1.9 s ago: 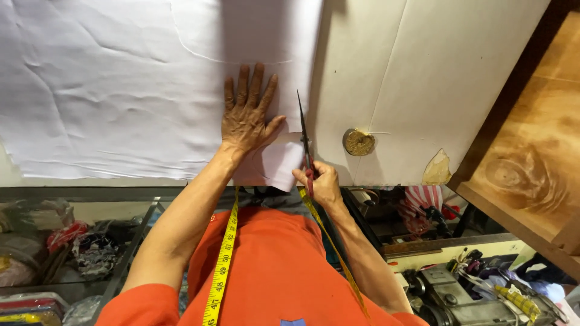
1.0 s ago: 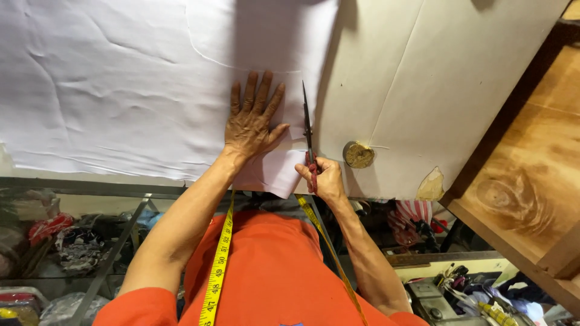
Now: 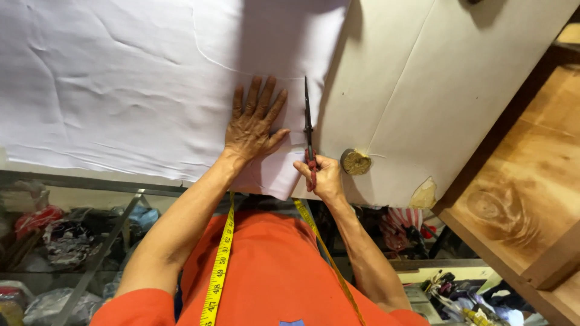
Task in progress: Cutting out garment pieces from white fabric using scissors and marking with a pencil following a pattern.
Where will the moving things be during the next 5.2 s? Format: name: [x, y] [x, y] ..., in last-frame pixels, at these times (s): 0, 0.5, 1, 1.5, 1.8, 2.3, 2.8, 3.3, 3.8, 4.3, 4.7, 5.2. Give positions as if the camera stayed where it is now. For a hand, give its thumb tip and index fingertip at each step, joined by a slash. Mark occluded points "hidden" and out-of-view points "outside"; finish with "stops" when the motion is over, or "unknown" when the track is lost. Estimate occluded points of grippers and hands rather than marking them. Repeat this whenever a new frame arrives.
red-handled scissors: [309, 138] [346, 136] [385, 130] [367, 84] [370, 79] [360, 79] [351, 80] [340, 79] [323, 79] [317, 78] [313, 79] [300, 80]
left hand: [291, 128]/[288, 91] [293, 128]/[291, 92] [293, 130]/[290, 93] [294, 128]/[291, 92] [295, 128]/[291, 92] [296, 127]/[292, 91] [293, 126]/[288, 88] [291, 127]/[283, 90] [289, 127]/[280, 94] [280, 122]/[274, 95] [222, 77]/[184, 40] [224, 76]/[186, 34]
right hand: [295, 164]/[308, 175] [353, 164]/[364, 166] [400, 163]/[421, 151] [390, 115]/[397, 104] [394, 105]/[414, 98] [383, 105]/[412, 82] [376, 107]/[399, 92] [358, 110]/[380, 94] [341, 111]/[364, 96] [333, 112]/[356, 99] [332, 108]/[353, 99] [314, 109]/[323, 94]

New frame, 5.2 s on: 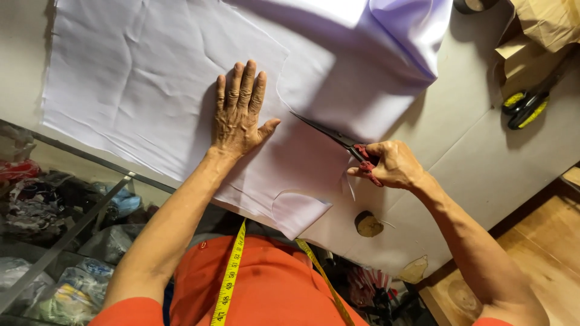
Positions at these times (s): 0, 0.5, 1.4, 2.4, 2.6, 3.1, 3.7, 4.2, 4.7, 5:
red-handled scissors: [344, 143] [333, 139] [319, 137] [302, 136] [301, 135] [293, 136] [267, 137] [256, 128] [254, 119] [253, 117]
white layered bodice fabric piece: [186, 104] [186, 104] [186, 104] [186, 104] [181, 96] [177, 95] [169, 87] [157, 85] stops
left hand: [281, 120]/[262, 74] [281, 117]/[264, 73] [281, 118]/[266, 74] [262, 105]/[262, 73] [255, 96]/[261, 72] [260, 99]/[265, 64] [259, 101]/[266, 60] [255, 98]/[264, 58] stops
right hand: [350, 174]/[360, 162] [342, 172]/[364, 170] [323, 172]/[347, 173] [296, 171]/[320, 178] [295, 168]/[317, 176] [283, 170]/[301, 180] [245, 167]/[258, 185] [227, 151]/[236, 171] [223, 141]/[232, 163] [220, 138]/[229, 160]

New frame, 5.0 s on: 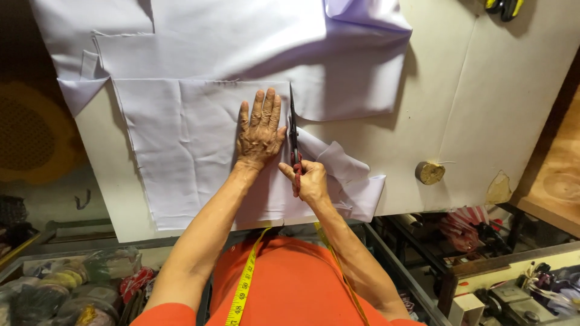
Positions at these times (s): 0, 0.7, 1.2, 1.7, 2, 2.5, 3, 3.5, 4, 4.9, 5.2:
red-handled scissors: [294, 139] [314, 138] [337, 95] [340, 83] [338, 80] [320, 83] [306, 82] [292, 83] [276, 84] [245, 82] [221, 80]
left hand: [287, 124]/[280, 96] [288, 124]/[281, 96] [294, 127]/[277, 101] [294, 126]/[275, 99] [294, 126]/[275, 99] [293, 126]/[274, 99] [294, 128]/[275, 101] [292, 128]/[273, 102] [289, 129]/[267, 101] [285, 131]/[261, 104] [287, 131]/[264, 104]
right hand: [280, 167]/[295, 179] [313, 164]/[323, 175] [357, 121]/[371, 117] [367, 106]/[386, 96] [367, 104]/[384, 89] [346, 106]/[363, 89] [333, 106]/[351, 91] [323, 107]/[336, 93] [307, 107]/[318, 93] [273, 103]/[288, 91] [253, 103]/[266, 93]

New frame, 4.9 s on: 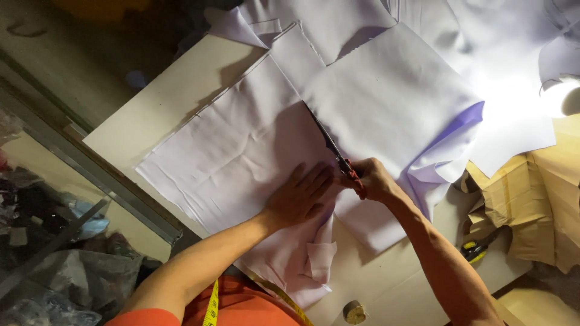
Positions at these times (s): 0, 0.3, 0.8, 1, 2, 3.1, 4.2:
red-handled scissors: [334, 150] [327, 135] [318, 122] [318, 120] [307, 100] [378, 205] [379, 315]
large white fabric sheet: [390, 118] [390, 118] [390, 118] [390, 118] [390, 118] [390, 118] [364, 108]
left hand: [323, 205]/[334, 176] [320, 204]/[332, 177] [319, 206]/[331, 177] [318, 205]/[331, 178] [320, 205]/[330, 178] [319, 200]/[328, 174] [341, 232]/[337, 223]
right hand: [337, 182]/[355, 187] [330, 170]/[345, 175] [320, 155]/[338, 159] [318, 157]/[336, 162] [307, 136]/[326, 142] [369, 247]/[384, 248] outside

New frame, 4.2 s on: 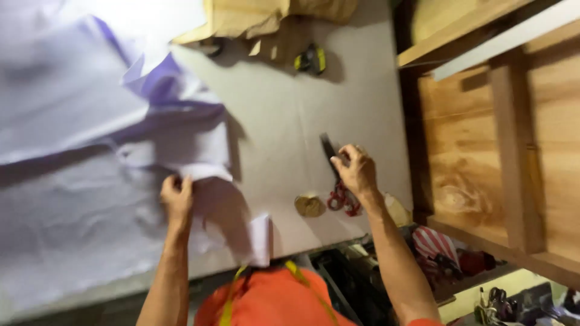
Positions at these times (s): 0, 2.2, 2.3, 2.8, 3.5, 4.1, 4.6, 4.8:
yellow pencil: hidden hidden hidden [260, 235] [243, 231] [231, 229] [215, 233] [219, 231]
white layered bodice fabric piece: [95, 222] [112, 205] [116, 203] [113, 208] [106, 206] [107, 206] [100, 208] [94, 209]
large white fabric sheet: [91, 95] [125, 113] stops
left hand: [188, 174]/[182, 173] [193, 252]/[192, 242] [193, 249]/[194, 245] [188, 248]/[188, 250] [182, 246]/[181, 249] [182, 248]/[183, 247] [165, 245]/[166, 244] [145, 245]/[147, 243]
right hand: [332, 159]/[341, 152] [491, 200]/[486, 197] [468, 197]/[469, 194] [252, 238]/[254, 240] [234, 236]/[234, 241] [221, 235]/[221, 240] [208, 244]/[212, 245] [212, 241]/[214, 245]

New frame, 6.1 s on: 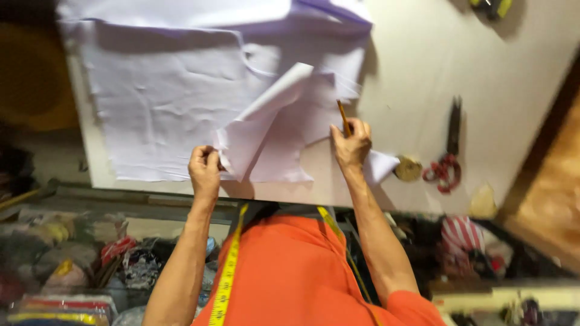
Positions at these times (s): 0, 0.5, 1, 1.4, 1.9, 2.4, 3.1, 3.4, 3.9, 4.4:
yellow pencil: [344, 120] [340, 121] [353, 115] [343, 122] [352, 120] [387, 129] [367, 128] [371, 126] [344, 125] [374, 127]
left hand: [216, 152]/[216, 152] [191, 159]/[192, 161] [298, 131]/[299, 126] [327, 121]/[325, 122] [324, 119]/[323, 120] [311, 120]/[313, 121] [310, 119]/[311, 120] [308, 118]/[309, 120] [305, 117]/[305, 117] [304, 119]/[304, 117]
right hand: [333, 127]/[345, 122] [335, 127]/[344, 124] [332, 124]/[337, 123] [321, 133]/[327, 131] [333, 127]/[336, 131] [377, 117]/[356, 122] [343, 116]/[343, 114] [347, 113]/[346, 111] [322, 117]/[322, 115] [355, 118]/[354, 119]

